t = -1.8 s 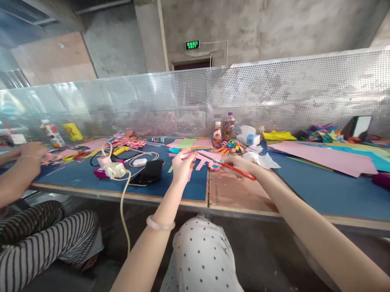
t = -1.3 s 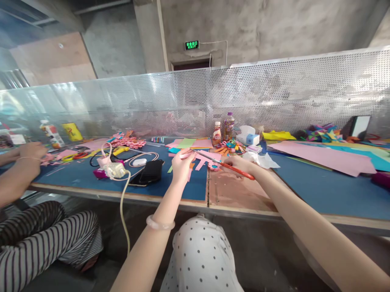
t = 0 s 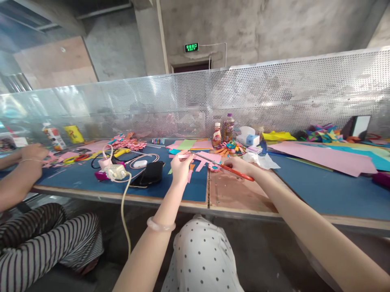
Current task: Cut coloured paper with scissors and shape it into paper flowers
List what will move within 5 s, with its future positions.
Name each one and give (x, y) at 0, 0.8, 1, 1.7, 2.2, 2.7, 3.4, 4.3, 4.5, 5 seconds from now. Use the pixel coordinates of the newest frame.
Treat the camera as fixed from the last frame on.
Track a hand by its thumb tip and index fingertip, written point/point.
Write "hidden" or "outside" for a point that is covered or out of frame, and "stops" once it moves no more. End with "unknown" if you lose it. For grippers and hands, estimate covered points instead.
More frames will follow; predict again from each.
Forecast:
red and yellow scissors: (223, 166) (236, 158) (236, 154) (241, 156) (244, 159) stops
notched pink paper sheet: (206, 160) (206, 159) (206, 159) (207, 158) (208, 158) (208, 158) (208, 158) (208, 158) (214, 157) (215, 157)
right hand: (224, 170)/(227, 173) (235, 163)/(238, 162) (232, 158)/(241, 156) (238, 156)/(247, 155) (242, 161)/(250, 159) (243, 161)/(253, 158) stops

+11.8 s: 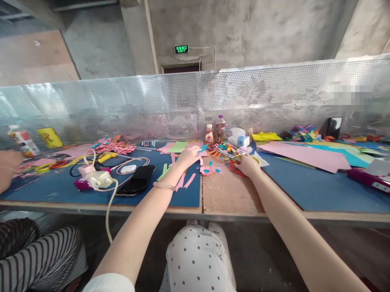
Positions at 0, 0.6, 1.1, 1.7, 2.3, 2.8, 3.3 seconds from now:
turquoise paper square: (203, 148) (192, 156) (183, 174) (184, 178) (191, 160) hidden hidden
left hand: (199, 153)/(203, 150) (189, 156)/(191, 157) (182, 170)/(181, 167) (184, 172)/(183, 172) (188, 157)/(188, 158) unknown

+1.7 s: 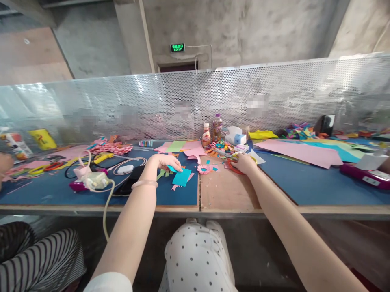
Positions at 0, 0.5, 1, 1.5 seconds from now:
turquoise paper square: (182, 177) (189, 159) hidden hidden
left hand: (182, 171)/(180, 171) (185, 156)/(185, 157) unknown

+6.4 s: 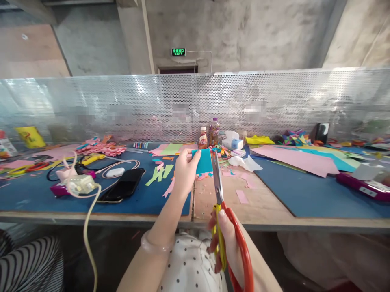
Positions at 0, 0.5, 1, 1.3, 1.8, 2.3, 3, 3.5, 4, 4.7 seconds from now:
red and yellow scissors: (221, 205) (213, 213) (215, 214) (214, 214) (214, 214) (214, 215) (225, 207) (235, 207) (227, 211) (216, 217)
turquoise paper square: (204, 161) (196, 166) (197, 166) (196, 166) (197, 165) (193, 166) (198, 157) (204, 158) (194, 155) (195, 165)
left hand: (201, 151)/(199, 157) (192, 157)/(188, 162) (192, 158)/(190, 162) (191, 158)/(190, 162) (192, 157)/(190, 161) (188, 159)/(187, 161) (197, 162)/(199, 157) (197, 161)/(198, 158) (196, 160)/(193, 160) (193, 167)/(188, 161)
right hand: (218, 205)/(209, 218) (208, 212)/(207, 236) (211, 216)/(212, 243) (211, 217)/(212, 241) (211, 218)/(210, 239) (213, 221)/(209, 238) (220, 253)/(207, 210) (230, 212)/(210, 219) unknown

